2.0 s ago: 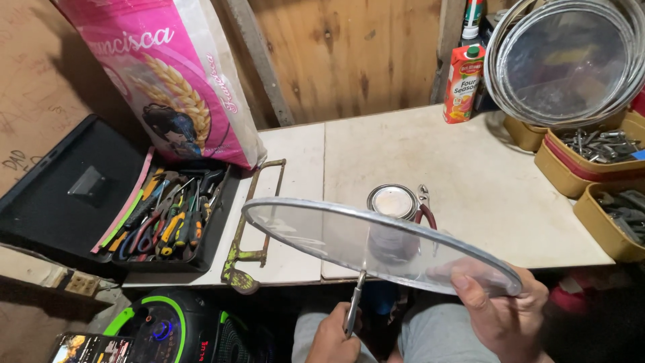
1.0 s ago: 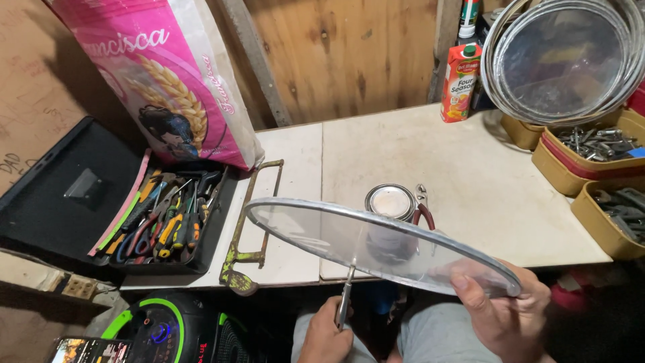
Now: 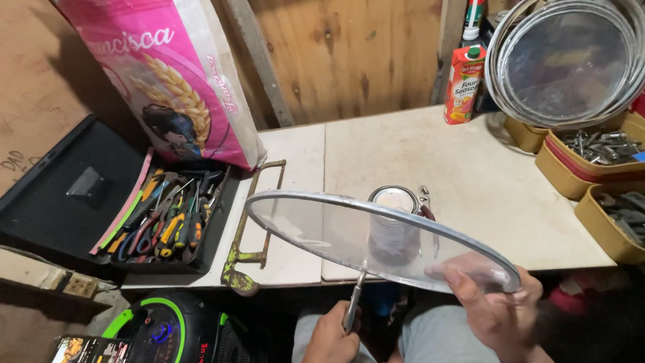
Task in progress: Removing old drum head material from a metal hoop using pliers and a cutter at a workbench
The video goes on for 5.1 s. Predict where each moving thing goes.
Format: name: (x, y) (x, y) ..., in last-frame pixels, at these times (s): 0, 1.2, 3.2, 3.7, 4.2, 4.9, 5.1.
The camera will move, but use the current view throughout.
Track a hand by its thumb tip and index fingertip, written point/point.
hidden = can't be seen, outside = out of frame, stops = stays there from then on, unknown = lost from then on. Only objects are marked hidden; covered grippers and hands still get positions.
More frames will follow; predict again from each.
clear drum head with metal hoop: (383, 243) (382, 249) (404, 222) (419, 196) (419, 217) (401, 236) (393, 241)
silver locking pliers: (354, 302) (341, 297) (345, 311) (352, 326) (358, 338) (337, 317) (336, 310)
left hand: (348, 332)/(359, 314) (338, 328)/(344, 312) (346, 342)/(351, 329) unknown
right hand: (450, 267)/(433, 277) (450, 272)/(450, 277) (459, 246)/(438, 242) (471, 224)/(451, 223) (480, 253)/(477, 262) (464, 266)/(466, 270) (448, 266)/(450, 273)

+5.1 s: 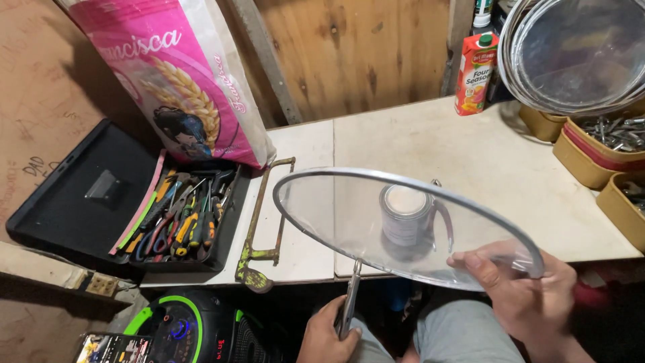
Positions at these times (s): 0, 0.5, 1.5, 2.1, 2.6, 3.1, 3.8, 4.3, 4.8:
clear drum head with metal hoop: (406, 229) (389, 253) hidden hidden (423, 237) (391, 251) (391, 250) (383, 253) (374, 263)
silver locking pliers: (351, 300) (345, 300) (333, 299) (354, 299) (350, 302) (346, 296) (345, 296) (340, 294) (339, 295)
left hand: (356, 328)/(347, 294) (342, 327)/(344, 302) (329, 332)/(332, 311) (354, 331)/(351, 315) (346, 333)/(353, 303) (341, 328)/(347, 311) (340, 330)/(342, 297) (336, 327)/(339, 298) (332, 324)/(338, 314)
right hand: (462, 253)/(463, 260) (452, 277)/(453, 278) unknown

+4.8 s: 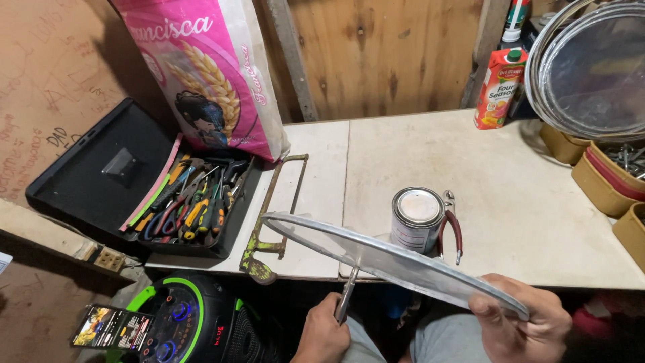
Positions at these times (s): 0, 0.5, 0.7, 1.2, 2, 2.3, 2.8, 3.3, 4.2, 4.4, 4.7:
clear drum head with metal hoop: (394, 266) (397, 265) (396, 267) (395, 270) (399, 255) (402, 254) (405, 256) (404, 261) (409, 263) (408, 265) (413, 278)
silver locking pliers: (346, 295) (342, 293) (344, 294) (340, 292) (370, 308) (365, 308) (366, 307) (361, 307) (348, 295) (348, 295) (343, 296)
left hand: (337, 324)/(344, 314) (335, 324)/(343, 299) (337, 326)/(344, 306) (334, 322)/(340, 304) (361, 339)/(374, 323) (358, 340)/(370, 325) (358, 338)/(370, 322) (357, 333)/(365, 321) (342, 321)/(349, 309) (342, 320)/(349, 309) (342, 323)/(347, 303)
right hand: (475, 298)/(488, 316) (476, 298)/(490, 316) (473, 300)/(487, 320) (475, 301)/(478, 306) (473, 284)/(462, 282) (479, 283)/(464, 285) (481, 285)/(467, 287) (483, 290)/(472, 287) (486, 295)/(478, 288) (487, 297)/(503, 321) (551, 349)/(497, 308)

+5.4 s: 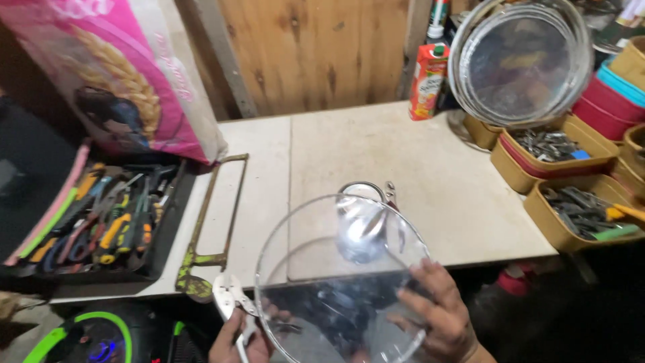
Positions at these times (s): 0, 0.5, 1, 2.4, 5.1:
clear drum head with metal hoop: (345, 285) (348, 275) (367, 281) (406, 265) (375, 230)
silver locking pliers: (236, 315) (246, 321) (291, 351) (238, 342) (278, 249)
left hand: (242, 313)/(263, 301) (280, 326)/(273, 312) (317, 347)/(325, 354) (277, 354)/(286, 322) (272, 258)/(260, 237)
right hand: (393, 318)/(405, 291) (444, 286)/(441, 262) (453, 281)/(446, 261) unknown

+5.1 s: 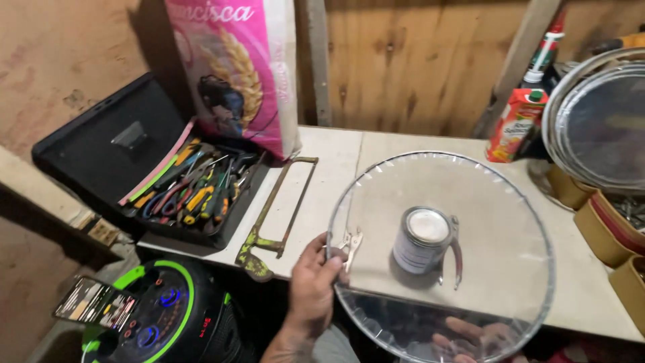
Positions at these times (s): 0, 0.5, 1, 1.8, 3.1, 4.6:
clear drum head with metal hoop: (440, 259) (481, 290) (500, 308) (497, 298) (507, 292) (411, 276)
left hand: (340, 260)/(330, 237) (339, 300)/(343, 253) (344, 295)/(347, 251) (341, 290)/(369, 287) (374, 343)/(377, 307) (295, 288)/(300, 248)
right hand: (489, 338)/(462, 324) (598, 342)/(586, 310) (644, 348)/(575, 322) outside/(598, 312) (635, 321)/(601, 329) (569, 339)/(532, 309)

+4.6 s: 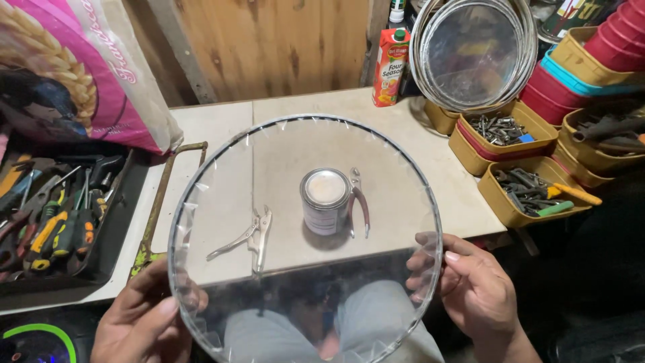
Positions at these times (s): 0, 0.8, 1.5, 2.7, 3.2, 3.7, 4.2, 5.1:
clear drum head with metal hoop: (305, 247) (311, 246) (332, 263) (379, 301) (378, 304) (369, 258) (384, 269) (181, 263)
left hand: (173, 306)/(172, 258) (174, 326)/(171, 276) (174, 319)/(180, 268) (170, 312)/(201, 280) (167, 309)/(201, 278) (177, 269)/(207, 274) (233, 279)/(238, 330) (123, 316)/(127, 320)
right hand: (448, 257)/(420, 239) (452, 252)/(423, 236) (478, 260)/(442, 240) (511, 234)/(465, 253) (504, 240)/(469, 259) (497, 240)/(479, 287) (514, 217)/(486, 238) (419, 229)/(399, 221)

